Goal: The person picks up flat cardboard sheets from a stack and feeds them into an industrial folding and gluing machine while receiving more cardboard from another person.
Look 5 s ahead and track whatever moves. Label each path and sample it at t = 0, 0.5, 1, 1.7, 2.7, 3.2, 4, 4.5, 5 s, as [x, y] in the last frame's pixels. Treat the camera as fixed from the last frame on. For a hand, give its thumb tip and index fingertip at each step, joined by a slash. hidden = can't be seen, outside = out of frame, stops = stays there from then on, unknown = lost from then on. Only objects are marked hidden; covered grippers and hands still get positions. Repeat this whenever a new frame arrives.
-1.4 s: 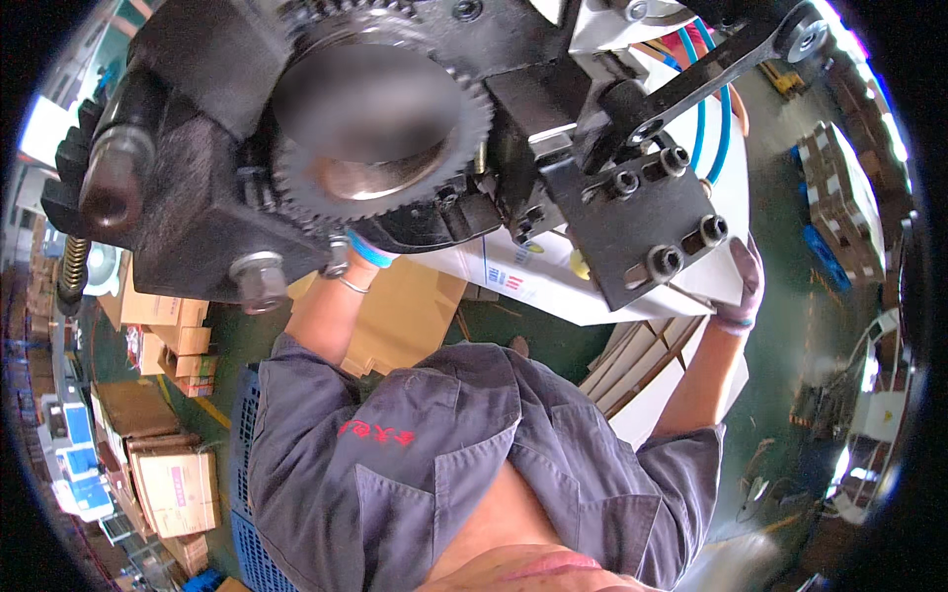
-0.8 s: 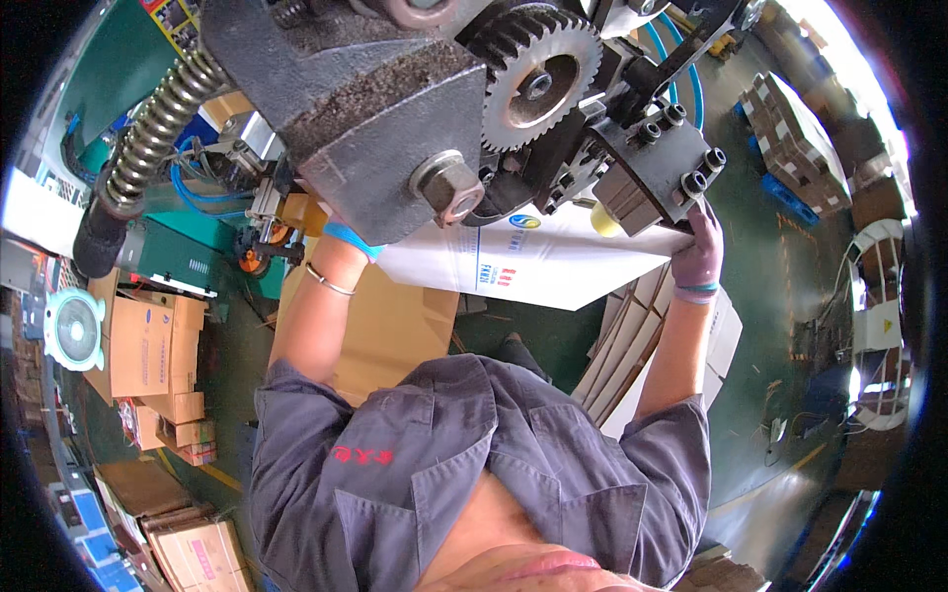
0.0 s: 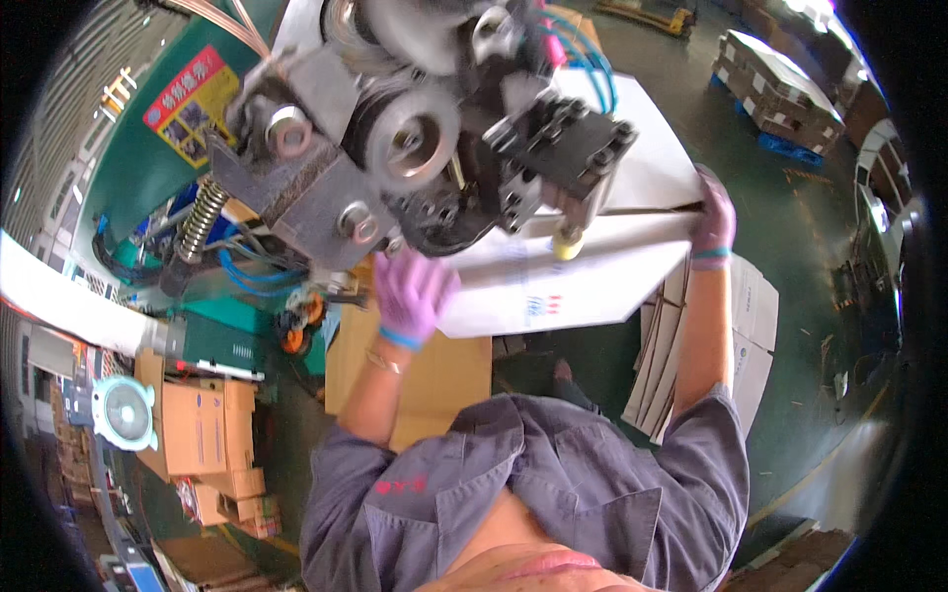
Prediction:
white printed cardboard box blank: [570, 237] [605, 208] [656, 289] [702, 253] [562, 371] [515, 383] [600, 170] [606, 226] [545, 265]
left hand: [455, 282]/[437, 260] [433, 292]/[439, 287] [704, 284]/[695, 265] [707, 289]/[700, 269] [475, 398]/[457, 381] [469, 388]/[486, 355] [436, 278]/[409, 250] [423, 268]/[412, 241] [415, 250]/[408, 221]
right hand: [706, 188]/[694, 172] [735, 224]/[720, 212] [714, 395]/[703, 390] [717, 191]/[714, 183] [641, 292]/[631, 301] [552, 368]/[557, 331] [691, 133]/[670, 125] [685, 165]/[669, 159] [680, 161]/[666, 152]

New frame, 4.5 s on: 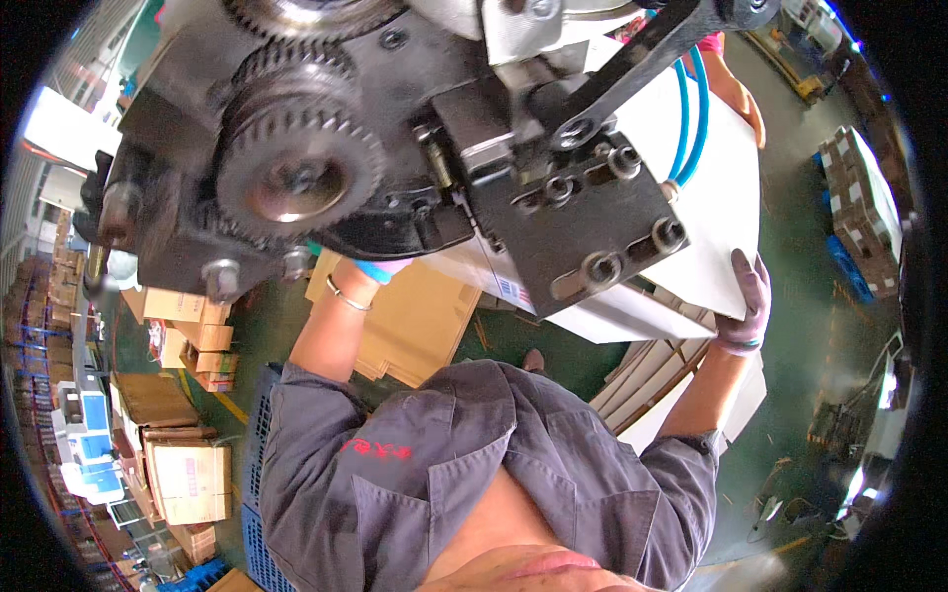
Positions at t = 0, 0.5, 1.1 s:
white printed cardboard box blank: [622, 266] [540, 272] [538, 258]
left hand: [418, 219]/[417, 187] [417, 197]/[422, 164] [424, 199]/[429, 168]
right hand: [741, 248]/[728, 229] [738, 242]/[729, 220] [700, 265]/[694, 242]

